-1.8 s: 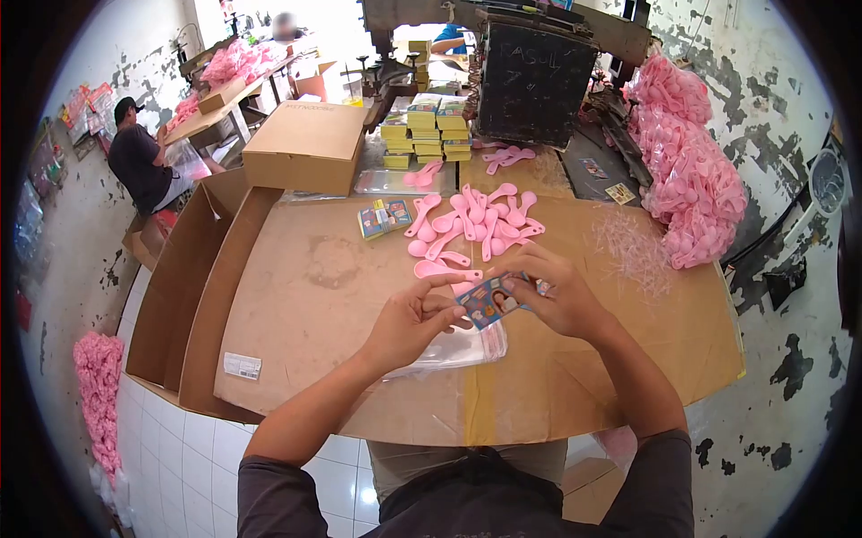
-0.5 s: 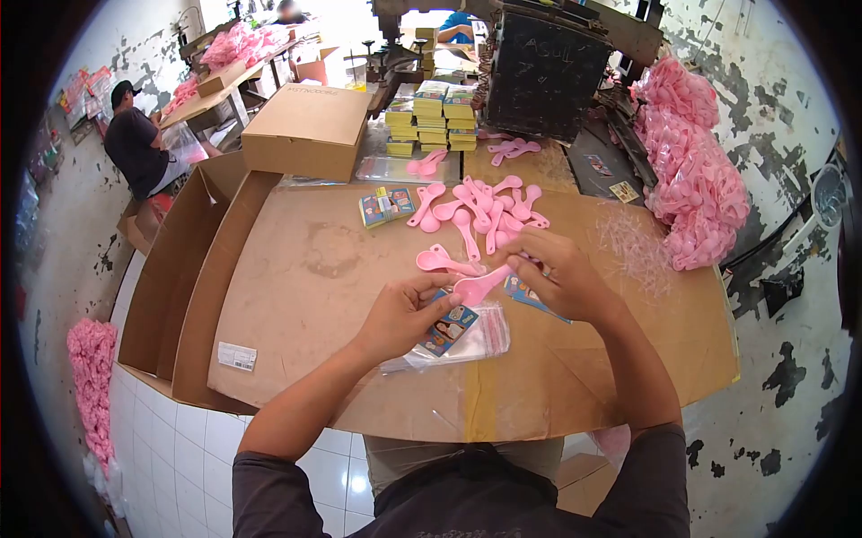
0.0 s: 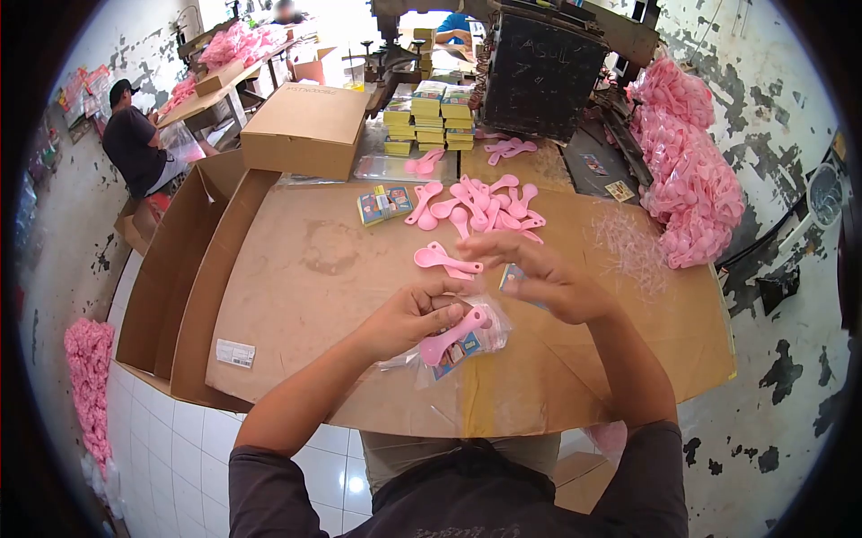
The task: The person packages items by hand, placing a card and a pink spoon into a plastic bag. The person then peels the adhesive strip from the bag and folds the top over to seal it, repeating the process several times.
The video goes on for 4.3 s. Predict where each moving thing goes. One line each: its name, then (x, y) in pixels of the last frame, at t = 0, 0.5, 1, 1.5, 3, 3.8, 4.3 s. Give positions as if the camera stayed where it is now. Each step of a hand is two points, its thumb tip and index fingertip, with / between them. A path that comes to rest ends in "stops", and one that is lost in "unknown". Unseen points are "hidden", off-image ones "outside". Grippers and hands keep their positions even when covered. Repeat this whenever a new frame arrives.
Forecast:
blue picture card with yellow back: (455, 350) (486, 350) (521, 350) (494, 362) (504, 326) stops
pink plastic spoon: (451, 336) hidden hidden hidden hidden (502, 352) (505, 357)
clear plastic bag: (455, 344) (494, 312) (520, 344) (496, 353) (504, 328) stops
left hand: (465, 310)/(480, 289) (486, 323)/(501, 280) (507, 310)/(510, 282) (499, 328)/(508, 295) (485, 295)/(488, 271) (479, 301)/(490, 285) (480, 301)/(488, 288)
right hand: (503, 288)/(465, 264) (529, 283)/(526, 272) (528, 294)/(536, 280) (521, 290)/(527, 275) (512, 312)/(502, 289) (528, 294)/(518, 291) (527, 299)/(517, 294)

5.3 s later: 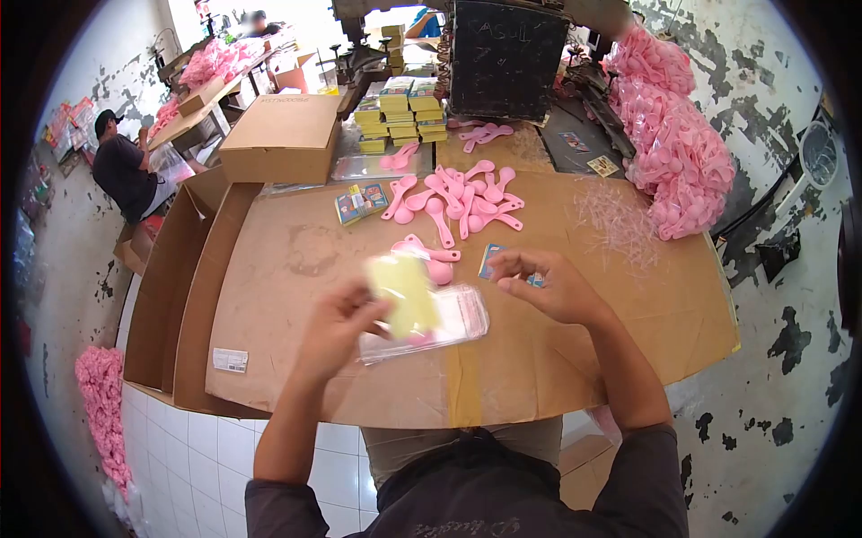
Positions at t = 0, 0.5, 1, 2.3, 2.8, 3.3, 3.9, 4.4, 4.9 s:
blue picture card with yellow back: (403, 296) (219, 260) (219, 260) (217, 250) hidden hidden hidden hidden hidden
clear plastic bag: (403, 297) (219, 260) (219, 260) (217, 250) hidden hidden hidden hidden hidden
blue picture card with yellow back: (501, 265) (501, 265) (501, 265) (501, 265) (518, 262) (498, 281) (465, 302) (459, 307) (467, 257)
left hand: (382, 299)/(387, 286) outside outside (216, 263)/(204, 259) (301, 247)/(288, 223) (432, 298)/(427, 291) (430, 293)/(429, 290) (399, 262)/(406, 257) (438, 289)/(437, 265)
right hand: (503, 284)/(494, 265) (526, 275)/(527, 252) (521, 280)/(520, 254) (523, 281)/(522, 254) (531, 266)/(533, 249) (512, 285)/(506, 278) (481, 330)/(471, 321) (484, 308)/(478, 299) (501, 267)/(499, 255)

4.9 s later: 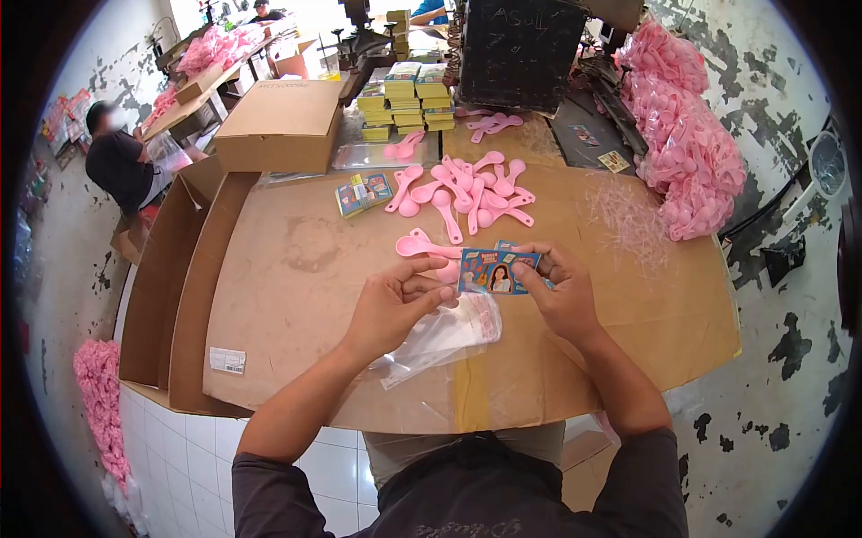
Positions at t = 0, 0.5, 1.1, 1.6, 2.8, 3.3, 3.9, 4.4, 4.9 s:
blue picture card with yellow back: (497, 272) (476, 301) (433, 312) (437, 317) hidden (474, 343) (470, 349) (472, 330) (476, 322)
pink plastic spoon: (427, 247) (427, 247) (427, 247) (513, 251) (461, 323) hidden hidden (475, 358) (478, 351)
clear plastic bag: (428, 323) (437, 333) (428, 319) (430, 326) (457, 331) (473, 337) (470, 339) (471, 325) (476, 322)
left hand: (448, 291)/(447, 264) (462, 319)/(467, 281) (438, 285)/(443, 263) (448, 296)/(447, 272) (456, 310)/(464, 260) (461, 310)/(473, 277) (464, 319)/(470, 276) (453, 296)/(463, 267) (457, 296)/(467, 279)
right hand: (515, 268)/(513, 256) (495, 281)/(496, 268) (451, 256)/(452, 242) (542, 238)/(530, 233) (499, 298)/(496, 290) (502, 276)/(498, 261) (537, 236)/(537, 238) (637, 221)/(634, 195) (495, 299)/(485, 286)

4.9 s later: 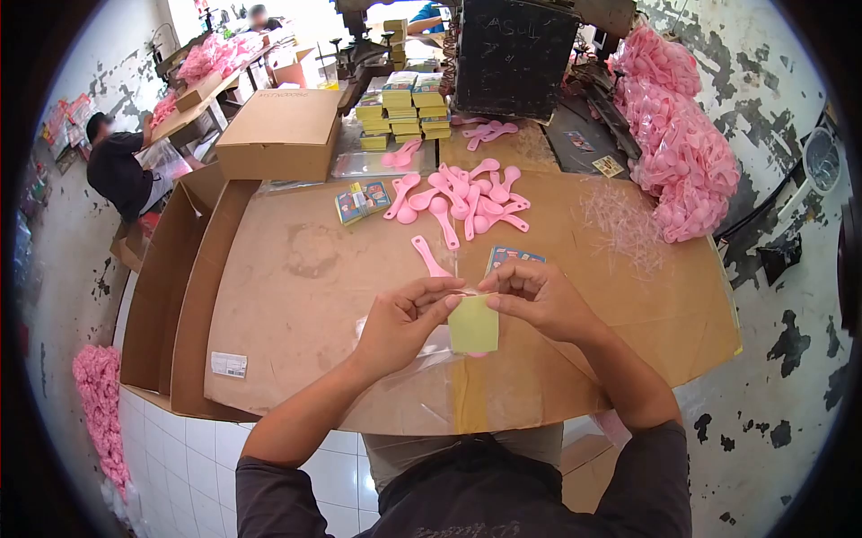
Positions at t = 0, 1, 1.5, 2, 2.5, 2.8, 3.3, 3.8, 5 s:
blue picture card with yellow back: (513, 261) (513, 261) (513, 261) (513, 261) (518, 272) (517, 271) (499, 271) (489, 287) (420, 322)
pink plastic spoon: (431, 261) (431, 261) (431, 261) (431, 261) (431, 261) (431, 261) (431, 261) (431, 261) (462, 257)
left hand: (454, 299)/(463, 283) (455, 306)/(463, 292) (449, 287)/(455, 262) (208, 219)/(223, 202) (432, 320)/(428, 300) (427, 307)/(425, 300) (438, 295)/(439, 272) (444, 293)/(445, 269) (434, 294)/(436, 271)
right hand: (491, 301)/(481, 289) (501, 300)/(492, 294) (491, 316)/(478, 289) (532, 270)/(530, 250) (539, 274)/(545, 259) (534, 267)/(534, 257) (522, 267)/(516, 251) (515, 276)/(509, 259) (468, 232)/(462, 208)

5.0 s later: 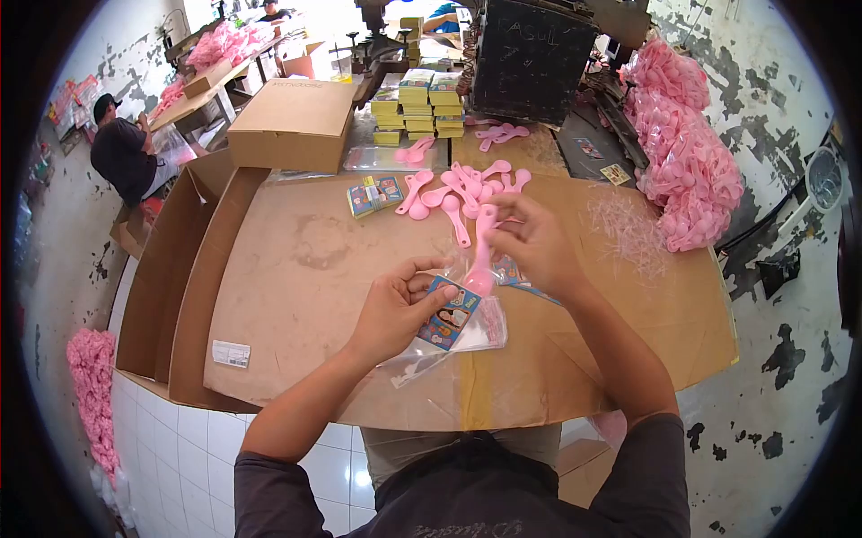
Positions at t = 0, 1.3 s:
blue picture card with yellow back: (447, 313) (488, 343)
pink plastic spoon: (481, 254) (483, 357)
clear plastic bag: (442, 327) (474, 341)
left hand: (449, 289)/(451, 267) (465, 314)/(480, 281)
right hand: (485, 230)/(480, 206) (507, 320)/(498, 309)

